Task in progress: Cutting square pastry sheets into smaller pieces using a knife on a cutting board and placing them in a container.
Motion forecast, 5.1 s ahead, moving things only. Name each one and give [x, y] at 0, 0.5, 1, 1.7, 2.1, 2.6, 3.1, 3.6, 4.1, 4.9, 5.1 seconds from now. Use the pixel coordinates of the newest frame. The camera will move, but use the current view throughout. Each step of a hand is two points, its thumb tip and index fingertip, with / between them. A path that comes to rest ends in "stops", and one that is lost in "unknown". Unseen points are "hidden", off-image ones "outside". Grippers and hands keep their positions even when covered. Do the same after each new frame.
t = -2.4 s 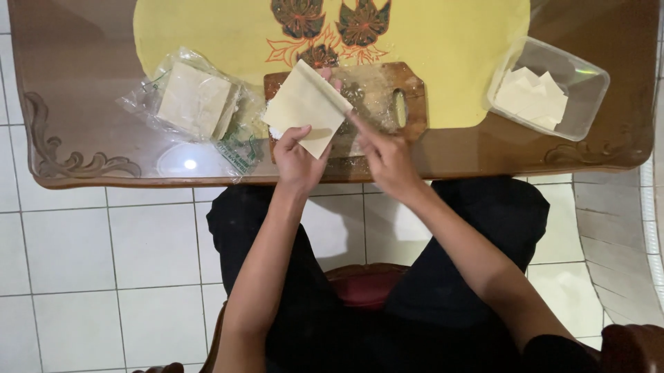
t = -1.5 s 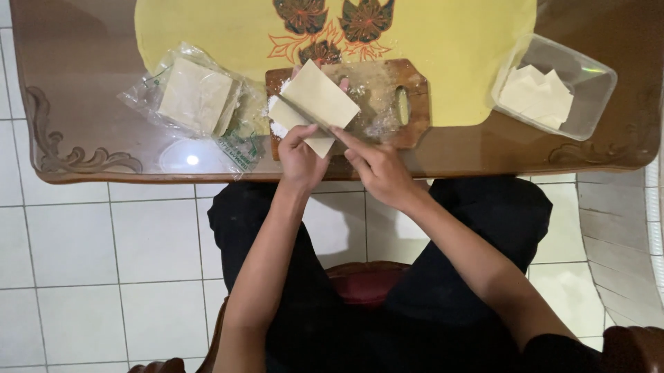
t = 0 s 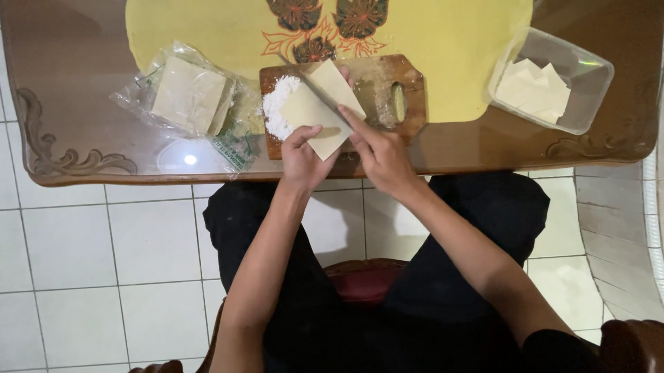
square pastry sheet: [324, 110] [326, 111] [330, 111] [318, 109] [310, 111] [301, 110] [302, 109] [300, 106] [299, 106] [294, 100] [296, 101]
black-handled knife: [328, 100] [326, 109] [328, 106] [322, 114] [330, 116] [336, 108] [341, 99] [339, 102] [325, 116] [316, 114] [320, 112]
left hand: [318, 128]/[331, 107] [321, 134]/[334, 115] [326, 134]/[339, 112] [310, 136]/[319, 118] [306, 136]/[312, 118] [298, 123]/[301, 98] [294, 119]/[298, 95] [294, 121]/[298, 98] [294, 110]/[299, 84] [290, 101]/[296, 71] [292, 99]/[299, 72]
right hand: [355, 134]/[340, 110] [348, 136]/[332, 110] [350, 136]/[335, 111] [351, 141]/[337, 116] [352, 146]/[336, 125] [359, 138]/[345, 118] [366, 131]/[353, 111] [365, 132]/[349, 113] [354, 145]/[339, 123] [348, 148]/[330, 127] [348, 144]/[334, 122]

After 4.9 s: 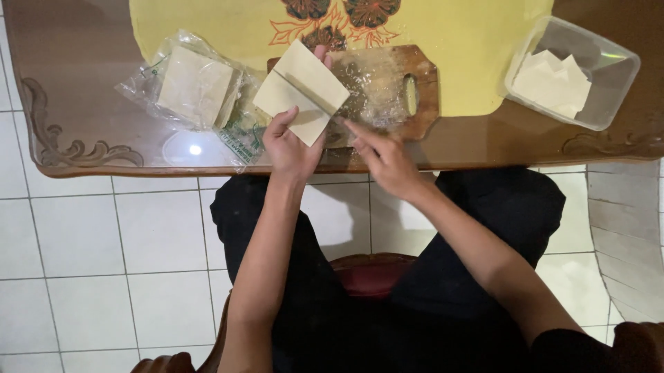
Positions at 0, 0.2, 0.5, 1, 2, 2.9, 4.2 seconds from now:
square pastry sheet: [301, 92] [303, 93] [303, 92] [299, 92] [362, 93] [304, 95] [318, 93]
black-handled knife: [324, 107] [328, 104] [330, 101] [336, 95] [428, 51] [337, 97] [347, 109]
left hand: [297, 93]/[303, 62] [299, 91]/[306, 63] [302, 91]/[311, 62] [292, 110]/[299, 86] [325, 114]/[348, 74] [305, 89]/[314, 78] [323, 116]/[323, 100]
right hand: [356, 143]/[338, 121] [356, 138]/[342, 115] [357, 135]/[343, 110] [363, 130]/[350, 102] [391, 88]/[430, 51] [366, 136]/[350, 108] [370, 147]/[361, 123]

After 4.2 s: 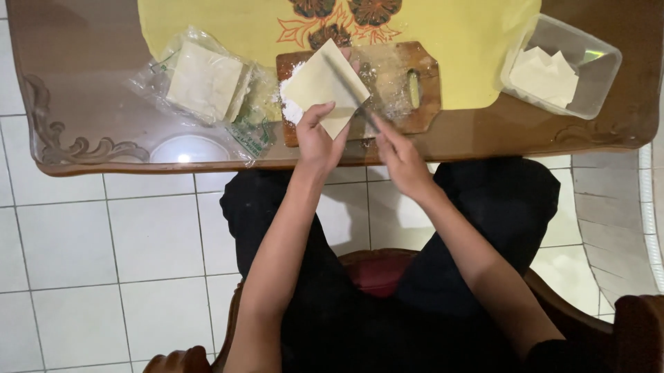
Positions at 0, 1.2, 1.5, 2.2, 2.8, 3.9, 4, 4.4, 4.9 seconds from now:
black-handled knife: [358, 102] [350, 99] [348, 102] [358, 94] [360, 88] [364, 96] [375, 90] stops
left hand: [330, 112]/[329, 97] [317, 111]/[318, 93] [321, 105]/[322, 80] [317, 114]/[319, 95] [318, 110]/[318, 89] [318, 111]/[319, 96] [320, 106]/[321, 88] [319, 109]/[320, 94] [323, 104]/[323, 85]
right hand: [381, 138]/[372, 115] [375, 136]/[365, 111] [374, 135]/[363, 111] [378, 130]/[369, 104] [383, 128]/[372, 102] [387, 129]/[377, 110] [397, 121]/[384, 103] stops

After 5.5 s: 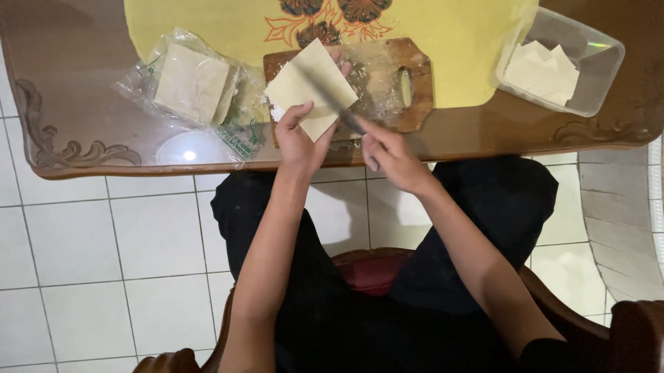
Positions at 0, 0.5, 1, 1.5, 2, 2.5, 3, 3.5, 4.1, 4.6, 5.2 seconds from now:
square pastry sheet: [310, 90] [327, 93] [337, 89] [357, 110] [318, 87] [317, 90] [313, 90] [357, 89] [353, 108] [339, 103] [324, 101]
black-handled knife: [337, 107] [375, 79] [404, 63] [421, 49] [349, 87] [336, 105] [346, 95] [430, 47] [348, 116] [411, 71] [354, 90]
left hand: [313, 99]/[317, 77] [325, 108]/[326, 89] [335, 99]/[349, 72] [356, 109]/[369, 109] [315, 96]/[325, 83] [317, 83]/[331, 64] [309, 80]/[326, 63] [347, 107]/[354, 82] [340, 102]/[357, 76] [333, 116]/[348, 59] [328, 111]/[335, 82]
right hand: [367, 139]/[353, 115] [364, 116]/[382, 73] [366, 105]/[393, 63] [386, 89]/[421, 36] [374, 127]/[361, 96] [362, 144]/[349, 114] [368, 128]/[354, 99] [383, 89]/[410, 71] [363, 147]/[374, 95] [374, 118]/[389, 81] [385, 127]/[371, 102]

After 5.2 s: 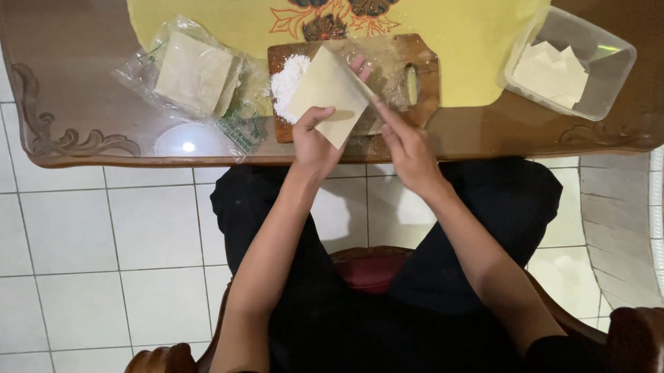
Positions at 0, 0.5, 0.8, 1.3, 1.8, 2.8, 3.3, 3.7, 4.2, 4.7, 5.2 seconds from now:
square pastry sheet: [329, 96] [330, 100] [332, 99] [332, 100] [346, 104] [334, 103] [331, 103] [331, 106] [330, 107] [328, 99] [327, 95]
black-handled knife: [360, 86] [365, 93] [378, 79] [371, 90] [410, 74] [359, 110] [362, 90] [370, 87] [348, 110] [369, 93] [339, 117]
left hand: [332, 107]/[341, 78] [332, 113]/[344, 91] [333, 95]/[349, 65] [327, 113]/[340, 86] [339, 112]/[367, 71] [327, 122]/[347, 52] [327, 122]/[337, 55] [319, 129]/[329, 95] [326, 126]/[336, 60] [320, 118]/[331, 85] [324, 104]/[336, 60]
right hand: [391, 126]/[377, 99] [385, 131]/[375, 101] [398, 118]/[387, 93] [396, 125]/[381, 103] [378, 118]/[396, 81] [387, 151]/[371, 118] [390, 132]/[378, 103] [391, 130]/[381, 102] [384, 132]/[374, 104] [388, 129]/[378, 102] [371, 148]/[355, 126]

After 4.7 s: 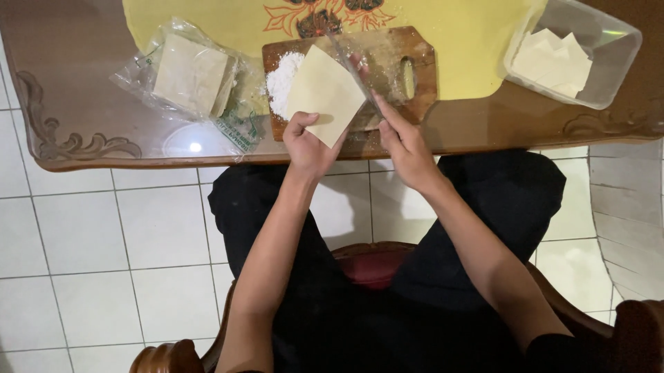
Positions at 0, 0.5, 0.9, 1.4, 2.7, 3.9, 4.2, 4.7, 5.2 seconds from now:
black-handled knife: [364, 88] [335, 113] [348, 94] [345, 98] [354, 93] [357, 86] [358, 85] [376, 71] [351, 92]
left hand: [316, 116]/[327, 82] [318, 101]/[330, 56] [314, 99]/[323, 57] [313, 104]/[322, 70] [313, 99]/[322, 67] [308, 94]/[322, 75] [311, 94]/[324, 74] [314, 89]/[336, 62] [314, 96]/[332, 72]
right hand: [385, 124]/[374, 97] [368, 144]/[351, 122] [370, 128]/[359, 103] [369, 137]/[358, 111] [375, 129]/[365, 101] [381, 121]/[369, 95] [383, 129]/[371, 91] [395, 105]/[386, 78] [382, 123]/[366, 99]

